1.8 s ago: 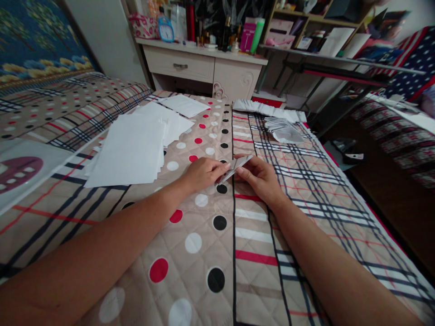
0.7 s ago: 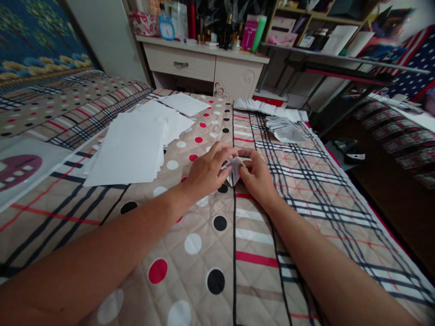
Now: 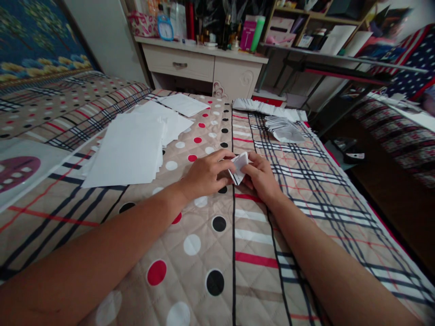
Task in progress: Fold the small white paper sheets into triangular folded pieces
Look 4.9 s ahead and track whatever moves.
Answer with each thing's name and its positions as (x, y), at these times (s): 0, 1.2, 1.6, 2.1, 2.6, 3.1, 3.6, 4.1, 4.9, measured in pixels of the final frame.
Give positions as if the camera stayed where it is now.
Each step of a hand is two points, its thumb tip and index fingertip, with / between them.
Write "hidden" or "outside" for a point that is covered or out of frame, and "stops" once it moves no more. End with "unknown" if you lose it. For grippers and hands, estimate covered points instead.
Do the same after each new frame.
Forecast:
folded white paper piece: (239, 168) (229, 183) (225, 169) (225, 175) (224, 181) (227, 171) (225, 169) (231, 170) (228, 168)
left hand: (230, 179)/(234, 174) (236, 184)/(235, 162) (238, 166)/(229, 164) (237, 171)/(225, 168) (235, 165)/(223, 171) (235, 167)/(227, 170) (232, 160)/(231, 157) (234, 165)/(240, 160) (227, 163)/(231, 163)
right hand: (239, 168)/(237, 162) (228, 167)/(238, 180) (232, 165)/(235, 175) (226, 173)/(235, 185) (227, 168)/(237, 183) (229, 165)/(235, 181) (230, 167)/(230, 166) (236, 168)/(239, 168) (234, 165)/(236, 168)

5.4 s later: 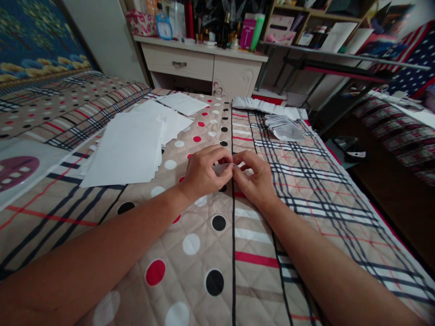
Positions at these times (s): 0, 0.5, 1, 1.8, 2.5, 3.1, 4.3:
folded white paper piece: (223, 168) (229, 165) (224, 164) (225, 163) (231, 170) (225, 170) (222, 151)
left hand: (229, 164)/(229, 165) (217, 159)/(219, 158) (211, 158)/(219, 158) (221, 170)/(218, 151) (227, 174)/(224, 174) (217, 172)/(220, 168) (233, 159)/(227, 170)
right hand: (233, 167)/(233, 168) (243, 167)/(239, 164) (233, 171)/(232, 164) (234, 171)/(244, 175) (227, 173)/(229, 173) (234, 170)/(233, 168) (233, 158)/(241, 167)

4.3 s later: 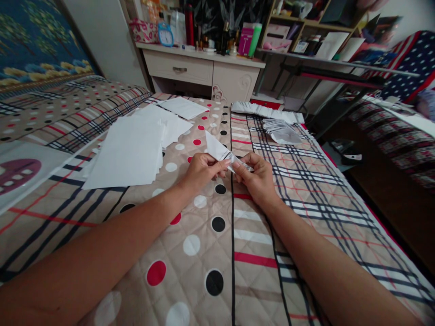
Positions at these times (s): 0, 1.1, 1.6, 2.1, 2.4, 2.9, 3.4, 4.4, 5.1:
folded white paper piece: (222, 154) (222, 162) (227, 169) (228, 168) (226, 168) (256, 155) (281, 137) (284, 137) (287, 136)
left hand: (232, 162)/(226, 172) (218, 153)/(213, 154) (215, 164)/(214, 162) (220, 164)/(218, 164) (217, 164)/(222, 161) (213, 163)/(218, 161) stops
right hand: (232, 161)/(240, 170) (231, 169)/(233, 167) (244, 170)/(244, 167) (239, 168)/(239, 169) (237, 168)/(236, 166) (273, 157)/(270, 156) (295, 141)/(294, 138) (296, 142)/(296, 140) (299, 145)/(298, 138)

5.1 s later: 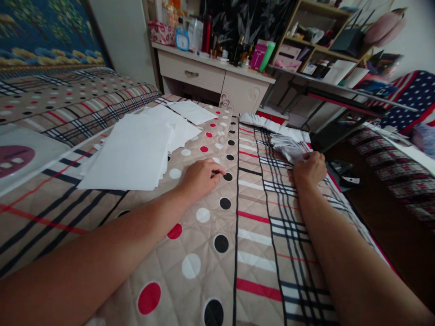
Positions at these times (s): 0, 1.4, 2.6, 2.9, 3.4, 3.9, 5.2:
white paper sheet with writing: (129, 154) (129, 154) (136, 151) (191, 173) (250, 153) (218, 193) (220, 213)
left hand: (220, 175)/(225, 175) (215, 181)/(222, 178) (145, 179)/(147, 178) (203, 206)/(202, 206) (194, 129)/(194, 135) (201, 157)/(200, 154) unknown
right hand: (305, 164)/(304, 157) (231, 177)/(227, 172) (232, 177)/(227, 173) (210, 199)/(206, 179) (266, 161)/(264, 157) (235, 177)/(239, 181) outside

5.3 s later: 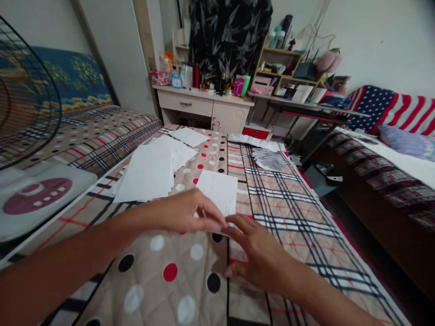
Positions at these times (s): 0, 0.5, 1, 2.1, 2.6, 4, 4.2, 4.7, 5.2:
white paper sheet with writing: (217, 192) (212, 187) (218, 189) (223, 180) (220, 178) (225, 181) stops
left hand: (217, 230)/(225, 230) (214, 188)/(220, 193) (209, 200)/(205, 203) (210, 179)/(208, 184) (206, 175)/(204, 179) stops
right hand: (226, 274)/(221, 238) (231, 223)/(219, 214) (229, 205)/(233, 213) (236, 182)/(241, 186) (237, 181)/(238, 190) (240, 179)/(247, 177) (239, 180)/(248, 174) (242, 179)/(246, 182) (244, 179)/(246, 181)

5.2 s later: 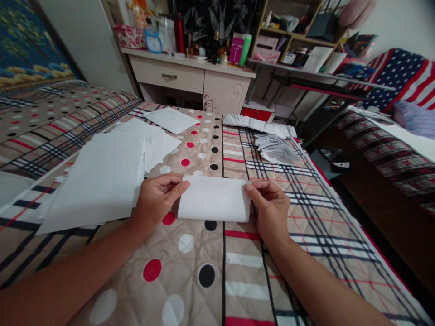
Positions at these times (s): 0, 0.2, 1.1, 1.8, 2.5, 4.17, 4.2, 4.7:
white paper sheet with writing: (215, 198) (215, 199) (216, 199) (215, 200) (215, 204) (213, 206) (213, 206) (219, 209)
left hand: (189, 183)/(186, 183) (190, 183)/(186, 183) (191, 184)/(186, 188) (191, 185)/(184, 189) (193, 188)/(180, 180) (202, 216)/(199, 192) (202, 215)/(198, 191) (194, 201)/(200, 181)
right hand: (246, 185)/(250, 187) (247, 186)/(252, 188) (247, 186)/(254, 190) (246, 187)/(253, 191) (240, 189)/(247, 193) (240, 193)/(240, 191) (242, 191)/(242, 189) (151, 212)/(178, 176)

